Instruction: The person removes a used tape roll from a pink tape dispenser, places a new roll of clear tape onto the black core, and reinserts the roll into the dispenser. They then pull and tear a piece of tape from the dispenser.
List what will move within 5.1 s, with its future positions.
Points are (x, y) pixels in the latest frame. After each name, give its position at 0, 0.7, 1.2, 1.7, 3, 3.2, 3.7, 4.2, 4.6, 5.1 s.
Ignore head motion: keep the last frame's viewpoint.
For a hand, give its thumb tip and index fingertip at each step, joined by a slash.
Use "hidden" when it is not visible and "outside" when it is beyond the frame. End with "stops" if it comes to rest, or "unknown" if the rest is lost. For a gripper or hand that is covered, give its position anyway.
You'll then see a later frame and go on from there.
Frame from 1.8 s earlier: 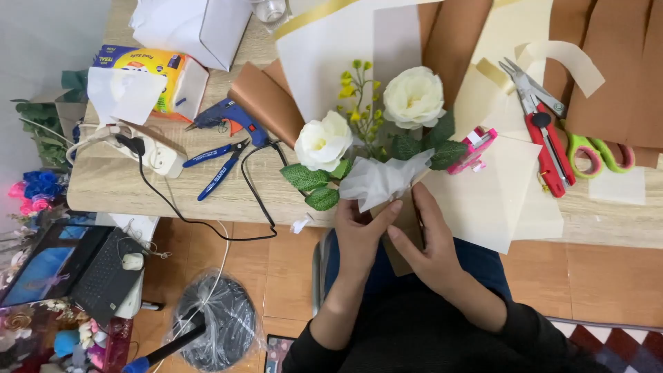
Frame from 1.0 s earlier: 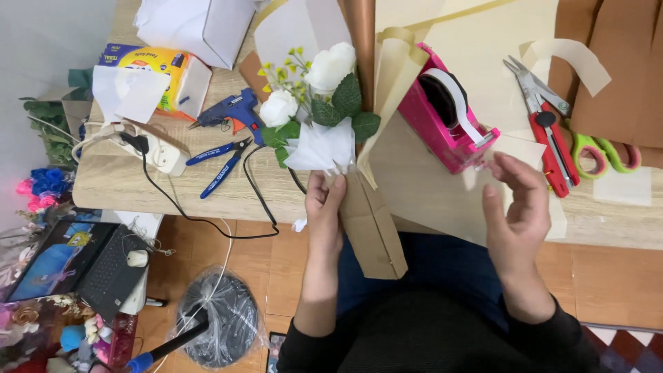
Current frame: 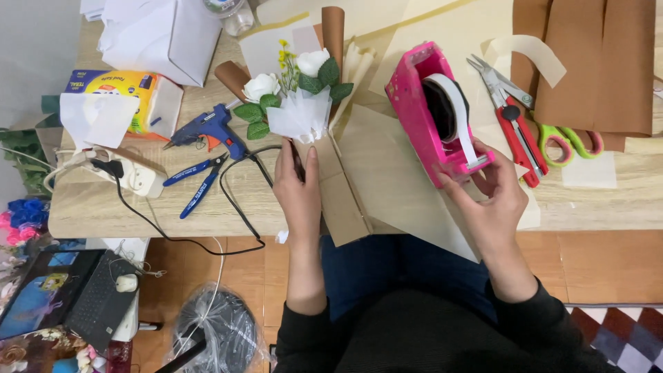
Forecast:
pink tape dispenser: (435, 116) (403, 141) (389, 136) (386, 137) (397, 145) (395, 142) (395, 141) (399, 147) (412, 141) (425, 130)
black tape core: (439, 108) (410, 129) (408, 124) (408, 127) (405, 121) (408, 121) (412, 120) (409, 125) (408, 120) (414, 120)
white tape roll: (450, 106) (420, 127) (417, 122) (416, 125) (413, 118) (415, 118) (417, 119) (414, 128) (419, 119) (422, 115)
left hand: (310, 148)/(282, 135) (438, 200)/(419, 178) (434, 195)/(415, 189) (433, 192)/(413, 182) (393, 131)/(377, 100) (396, 136)/(378, 111) (397, 139)/(381, 111) (394, 132)/(378, 105) (421, 167)/(393, 109) (424, 168)/(397, 107)
right hand: (435, 176)/(477, 144) (460, 188)/(459, 152) (407, 136)/(435, 137) (428, 131)/(432, 135) (403, 136)/(425, 127) (408, 138)/(431, 135) (410, 139)/(432, 136) (435, 110)/(436, 142) (413, 145)/(439, 142) (397, 108)/(432, 117)

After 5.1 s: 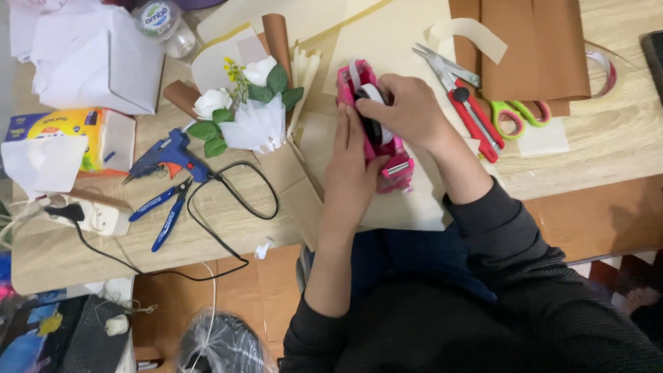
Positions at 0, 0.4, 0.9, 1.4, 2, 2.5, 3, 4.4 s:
pink tape dispenser: (373, 126) (371, 128) (375, 129) (371, 127) (365, 128) (372, 129) (369, 131) (345, 111)
black tape core: (371, 116) (365, 116) hidden hidden hidden (362, 104) (367, 117) (442, 119)
white tape roll: (377, 110) (376, 113) (368, 110) (365, 108) (352, 98) (370, 102) (374, 115) (453, 119)
left hand: (388, 161)/(351, 106) (386, 158)/(345, 106) (381, 119)/(345, 80) (381, 122)/(346, 77) (360, 109)/(342, 79) (391, 111)/(349, 71) (367, 159)/(349, 96) (346, 136)/(313, 90)
right hand: (352, 107)/(388, 110) (410, 76)/(404, 77) (373, 161)/(366, 91) (369, 150)/(371, 93) (364, 151)/(370, 98) (379, 151)/(390, 95) (379, 155)/(364, 79) (432, 167)/(436, 74)

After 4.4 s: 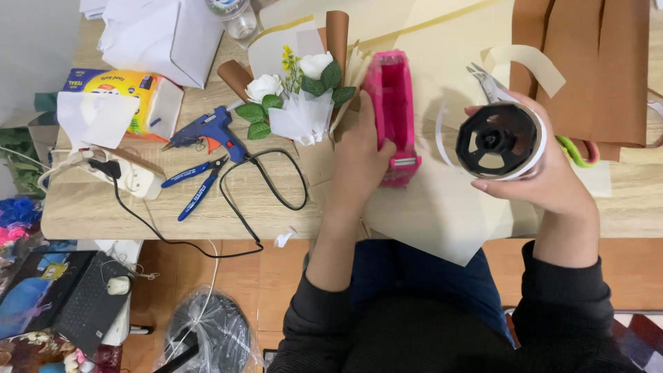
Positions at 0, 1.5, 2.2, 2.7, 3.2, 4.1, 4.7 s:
black tape core: (495, 141) (439, 208) (436, 209) (404, 208) (422, 201) (442, 177) (442, 177)
white tape roll: (508, 143) (446, 195) (450, 193) (493, 155) (501, 169) (515, 199) (585, 197)
left hand: (387, 142)/(364, 91) (462, 238)/(429, 174) (451, 234)/(428, 180) (423, 231)/(392, 169) (439, 224)/(405, 168) (509, 188)/(511, 149) (578, 184)/(551, 156)
right hand: (475, 187)/(500, 96) (464, 222)/(459, 187) (468, 213)/(464, 201) (513, 174)/(513, 155) unknown

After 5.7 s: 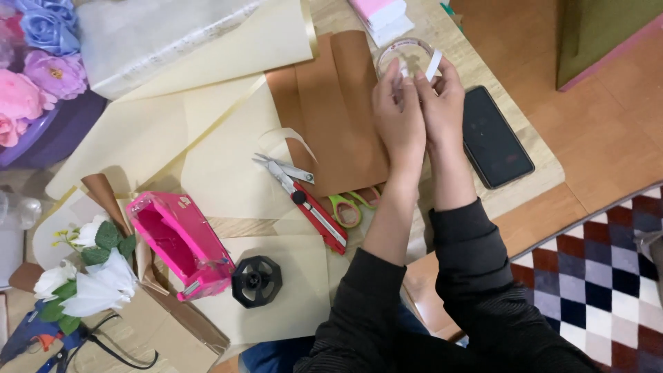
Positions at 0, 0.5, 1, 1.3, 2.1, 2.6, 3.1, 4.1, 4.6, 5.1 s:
white tape roll: (408, 64) (374, 65) (385, 46) (385, 46) (385, 46) (385, 46) (385, 46) hidden hidden hidden
clear tape roll: hidden hidden hidden (401, 152) (418, 179) (231, 304) (192, 315) (185, 340) (187, 358) (200, 361)
left hand: (404, 80)/(397, 64) (392, 68)/(371, 60) (376, 113)/(356, 94) (367, 129)/(342, 103) (380, 184)/(359, 160) (195, 351)/(170, 282) outside/(137, 327) outside/(143, 343) outside/(152, 339) outside/(171, 330)
right hand: (418, 73)/(426, 54) (395, 62)/(395, 52) (390, 87)/(373, 69) (398, 140)/(395, 112) (429, 194)/(431, 183) (279, 326)/(271, 303) (233, 304)/(221, 276) (193, 369)/(190, 366) (183, 361)/(180, 364) (182, 355)/(182, 360)

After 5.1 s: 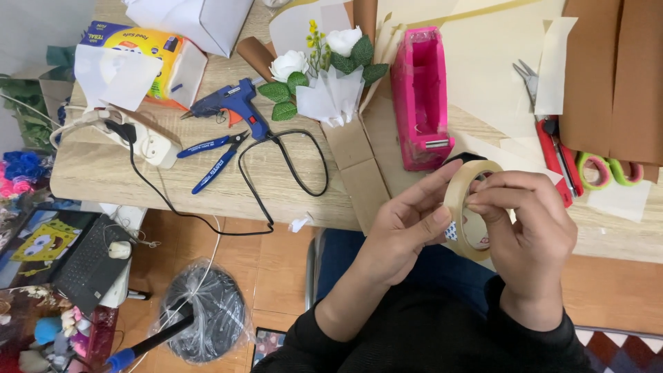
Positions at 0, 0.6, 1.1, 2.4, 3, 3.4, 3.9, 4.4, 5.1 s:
clear tape roll: (474, 209) (478, 209) (490, 194) (475, 198) (506, 208) (512, 217) (515, 229) (453, 200) (444, 215)
left hand: (449, 213)/(457, 165) (454, 219)/(461, 166) (472, 220)/(471, 167) (464, 226)/(465, 203) (487, 230)/(487, 216) (489, 233)/(492, 220) (489, 237)/(492, 227) (431, 211)/(436, 200) (416, 212)/(429, 206)
right hand: (474, 191)/(477, 195) (486, 187)/(486, 196) (505, 185)/(502, 193) (476, 203)/(483, 216) (517, 187)/(522, 200) (536, 177)/(537, 197) (548, 173)/(551, 191) (483, 204)/(484, 196) (595, 169)/(608, 155)

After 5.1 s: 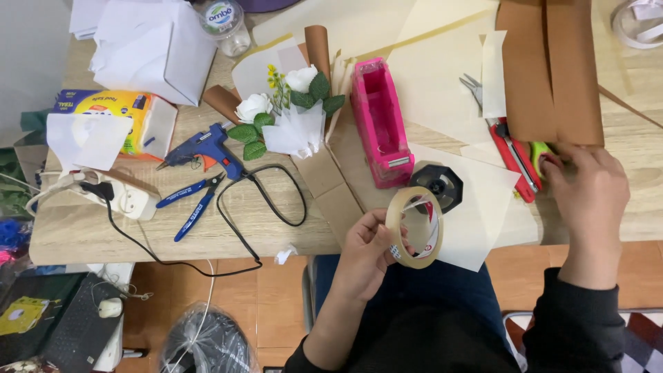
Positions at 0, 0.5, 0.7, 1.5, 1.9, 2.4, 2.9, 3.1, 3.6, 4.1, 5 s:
clear tape roll: (414, 227) (413, 230) (405, 230) (402, 227) (401, 216) (407, 240) (418, 245) (419, 244) (421, 252) (417, 242) (424, 231)
green-handled scissors: (532, 147) (526, 150) (526, 151) (542, 143) (494, 245) (492, 222) (467, 220) (471, 220) (469, 223) (493, 202) (546, 117)
left hand: (387, 228)/(401, 220) (389, 227)/(399, 221) (376, 224)/(390, 220) (370, 218)/(387, 217) (383, 239)/(384, 224) (364, 225)/(393, 221) (376, 222)/(392, 222) (379, 222)/(394, 219) (387, 224)/(398, 224) (373, 208)/(407, 218) (392, 218)/(409, 218)
right hand: (549, 162)/(558, 149) (515, 166)/(537, 152) (549, 156)/(557, 142) (579, 163)/(578, 158) (501, 287)/(505, 264) (515, 255)/(548, 205) (513, 238)/(529, 209) (518, 242)/(532, 211) (519, 243)/(530, 215) (540, 220)/(546, 204) (562, 149)/(578, 138)

